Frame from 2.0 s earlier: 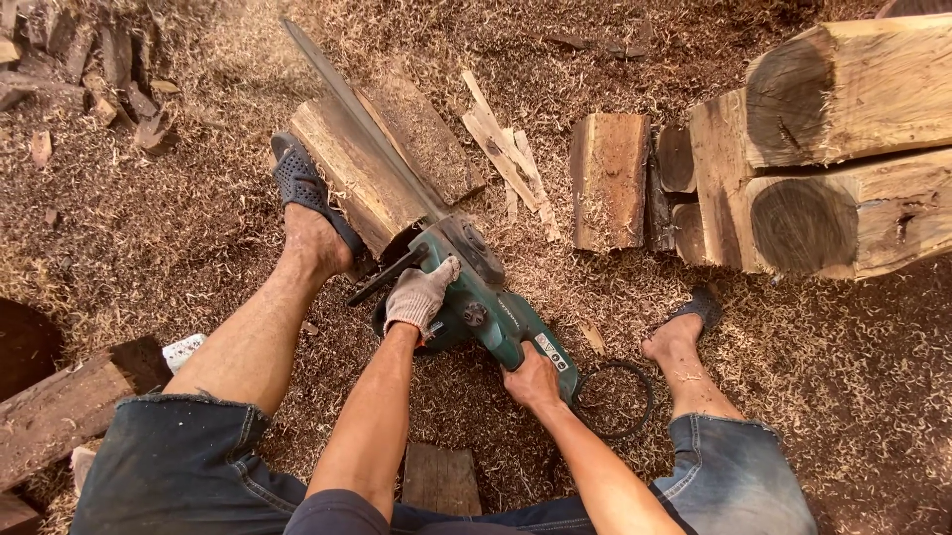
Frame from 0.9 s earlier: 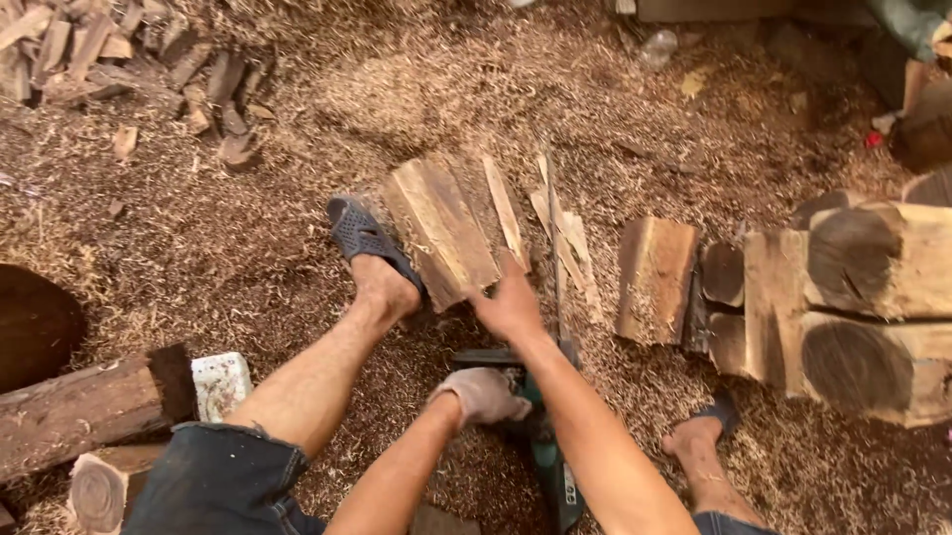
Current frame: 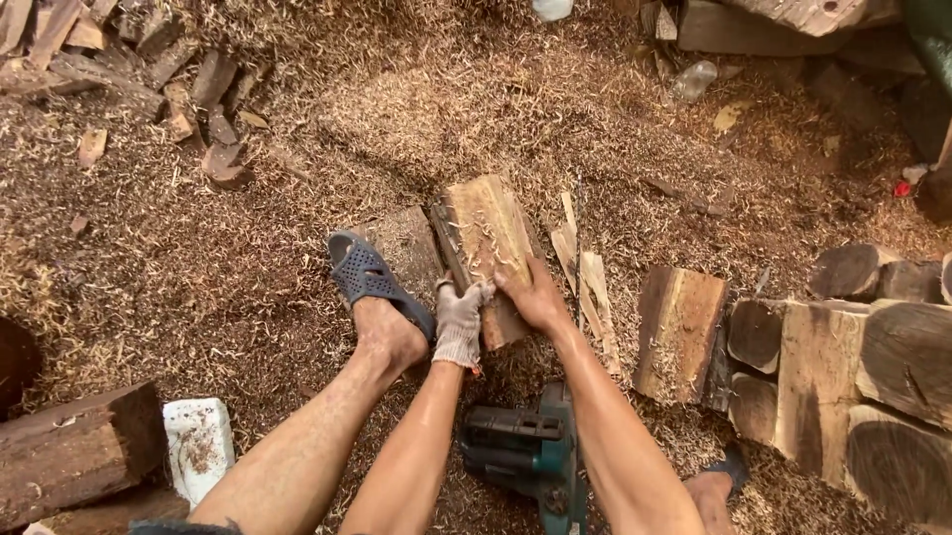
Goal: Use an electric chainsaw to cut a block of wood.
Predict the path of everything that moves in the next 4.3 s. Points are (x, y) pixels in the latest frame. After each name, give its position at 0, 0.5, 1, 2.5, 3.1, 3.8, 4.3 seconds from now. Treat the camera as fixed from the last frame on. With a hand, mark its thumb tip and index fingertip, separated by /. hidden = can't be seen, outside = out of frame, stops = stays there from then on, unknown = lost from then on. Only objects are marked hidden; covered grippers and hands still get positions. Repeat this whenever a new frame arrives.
green electric chainsaw: (547, 438) (547, 438) (547, 438) (557, 414) (528, 400) (528, 395) (524, 387)
wood block being trimmed: (488, 253) (466, 256) (458, 254) (472, 263) stops
thin wood offcut strip: (524, 236) (524, 236) (503, 225) (199, 78) stops
left hand: (476, 288)/(451, 274) (477, 284)/(446, 288) (484, 313)/(425, 300) (579, 435)/(540, 449) (527, 389)/(491, 414) (531, 378)/(494, 416) (534, 377)/(494, 411)
right hand: (494, 277)/(525, 253) (516, 290)/(521, 263) (525, 266)/(532, 252) (560, 525)/(570, 488) (547, 506)/(559, 472) (551, 502)/(555, 470) (550, 500)/(551, 468)

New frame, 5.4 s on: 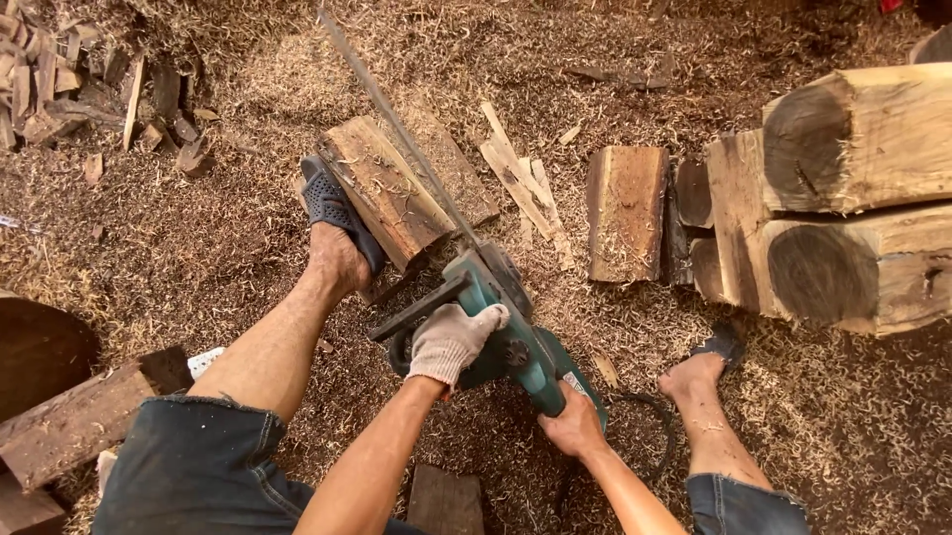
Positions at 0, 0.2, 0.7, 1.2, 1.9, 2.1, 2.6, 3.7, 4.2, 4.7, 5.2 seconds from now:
green electric chainsaw: (495, 312) (490, 318) (482, 310) (482, 307) (483, 311) (483, 312) (480, 306) (546, 358) (517, 394) (543, 371) (543, 371)
wood block being trimmed: (387, 190) (387, 190) (387, 190) (387, 190) (387, 190) (387, 190) (387, 190) (387, 190) (377, 203) (431, 187) (388, 207)
left hand: (501, 311)/(470, 343) (488, 311)/(459, 342) (477, 297)/(451, 328) (480, 292)/(451, 326) (478, 304)/(454, 332) (477, 304)/(450, 332) (474, 290)/(450, 326) (561, 382)/(524, 380) (450, 361)/(454, 350) (437, 198)/(422, 225) (407, 223)/(378, 246)
right hand: (545, 422)/(548, 387) (544, 419)/(545, 386) (536, 397)/(537, 373) (534, 399)/(537, 373) (545, 416)/(545, 390) (543, 419)/(542, 392) (541, 415)/(541, 389) (566, 472)/(576, 470) (377, 259)/(424, 192) (452, 189)/(489, 171) (424, 216)/(458, 199)

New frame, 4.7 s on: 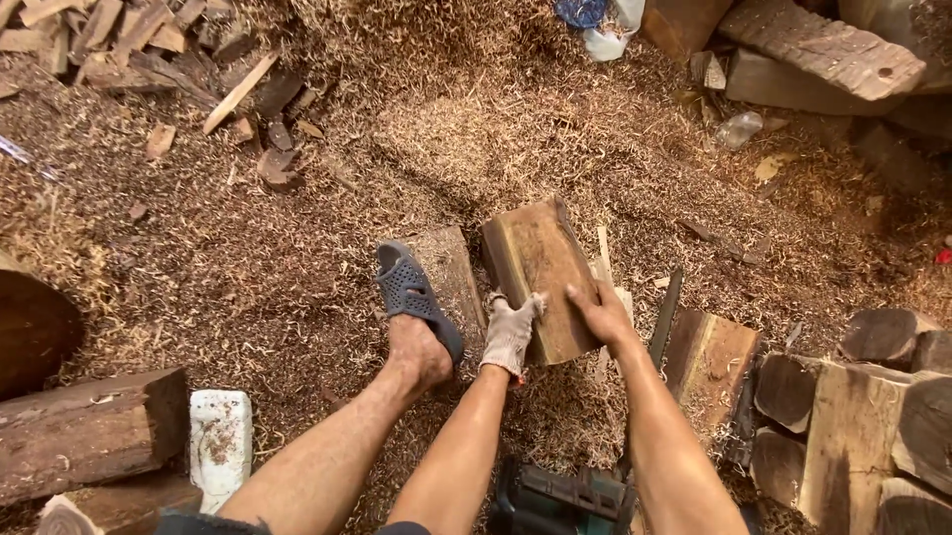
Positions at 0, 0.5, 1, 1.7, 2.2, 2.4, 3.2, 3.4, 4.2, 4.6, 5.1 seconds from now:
green electric chainsaw: (588, 498) (588, 498) (588, 498) (584, 489) (539, 427) stops
wood block being trimmed: (541, 279) (492, 284) (507, 287) stops
left hand: (546, 295)/(508, 306) (506, 308)/(463, 318) (580, 402)/(543, 411) outside/(591, 528) (562, 439)/(527, 466) (558, 434)/(518, 456) (553, 429)/(520, 461) (549, 428)/(523, 452) stops
right hand: (564, 291)/(593, 278) (521, 304)/(549, 290) (640, 435)/(641, 421) outside outside/(588, 525) outside/(587, 524) outside outside outside outside/(583, 532) outside/(582, 531)

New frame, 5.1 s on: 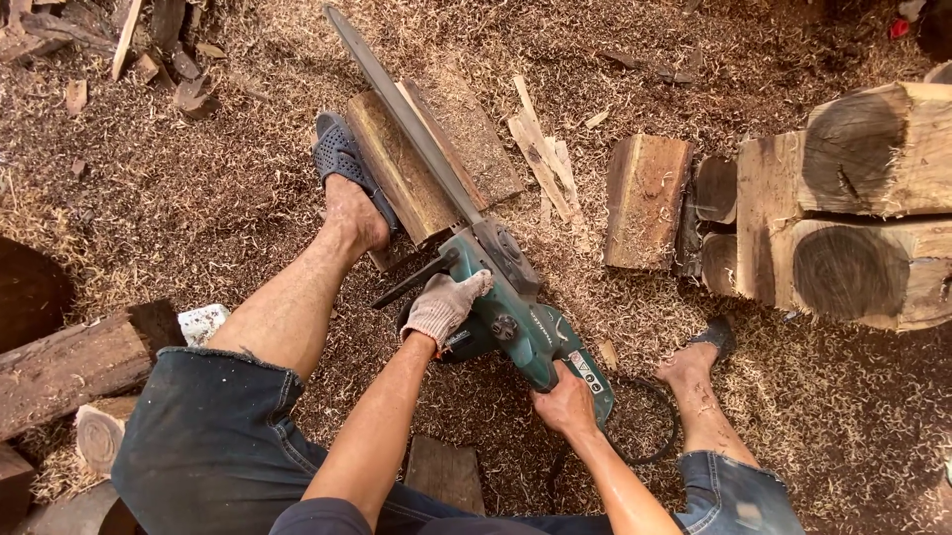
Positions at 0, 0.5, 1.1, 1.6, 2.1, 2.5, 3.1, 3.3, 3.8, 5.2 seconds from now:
green electric chainsaw: (492, 293) (491, 291) (492, 289) (493, 287) (492, 285) (497, 287) (509, 291) (510, 291) (509, 289) (531, 290)
left hand: (489, 277)/(466, 310) (473, 283)/(478, 287) (484, 271)/(465, 303) (455, 290)/(480, 269) (446, 288)/(480, 262) (463, 283)/(483, 273) (505, 272)/(471, 285) (506, 273)/(473, 290) (500, 277)/(484, 285) (531, 283)/(511, 305)
right hand: (538, 394)/(546, 372) (537, 397)/(546, 376) (533, 392)/(547, 375) (521, 393)/(545, 377) (517, 397)/(544, 379) (536, 398)/(548, 377) (556, 389)/(556, 368) (558, 386)/(557, 366) (558, 389)/(559, 367) (544, 402)/(559, 381)

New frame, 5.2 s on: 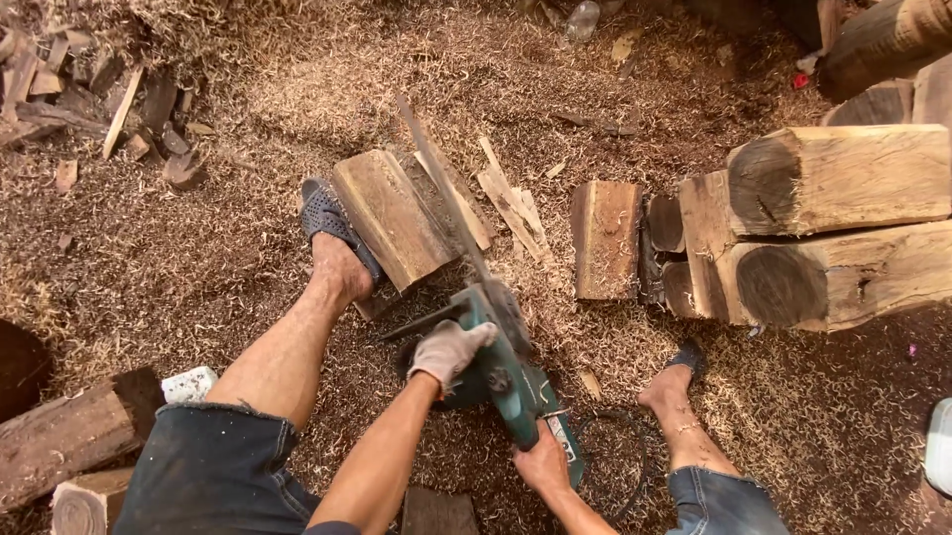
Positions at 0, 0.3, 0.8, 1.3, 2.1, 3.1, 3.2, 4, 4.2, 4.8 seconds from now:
green electric chainsaw: (491, 339) (507, 361) (496, 382) (485, 369) (485, 369) (495, 384) (496, 386) (454, 335) (452, 332) (448, 330)
wood block being trimmed: (393, 218) (393, 218) (378, 217) (404, 200) (377, 210) (395, 216) stops
left hand: (487, 332)/(471, 354) (521, 371)/(496, 382) (454, 353)/(446, 360) (418, 225)/(413, 243) (397, 232)/(351, 240) (497, 392)/(471, 403) (500, 391)/(474, 402) (459, 330)/(428, 351) (457, 329)/(426, 353) (452, 319)/(418, 338)
right hand: (514, 449)/(527, 426) (521, 483)/(534, 481) (379, 281)/(427, 226) (419, 215)/(440, 190) (432, 249)/(451, 238) (485, 503)/(508, 474) (489, 506)/(507, 482) (483, 429)/(504, 412) (484, 430)/(498, 412) (483, 432)/(495, 410)

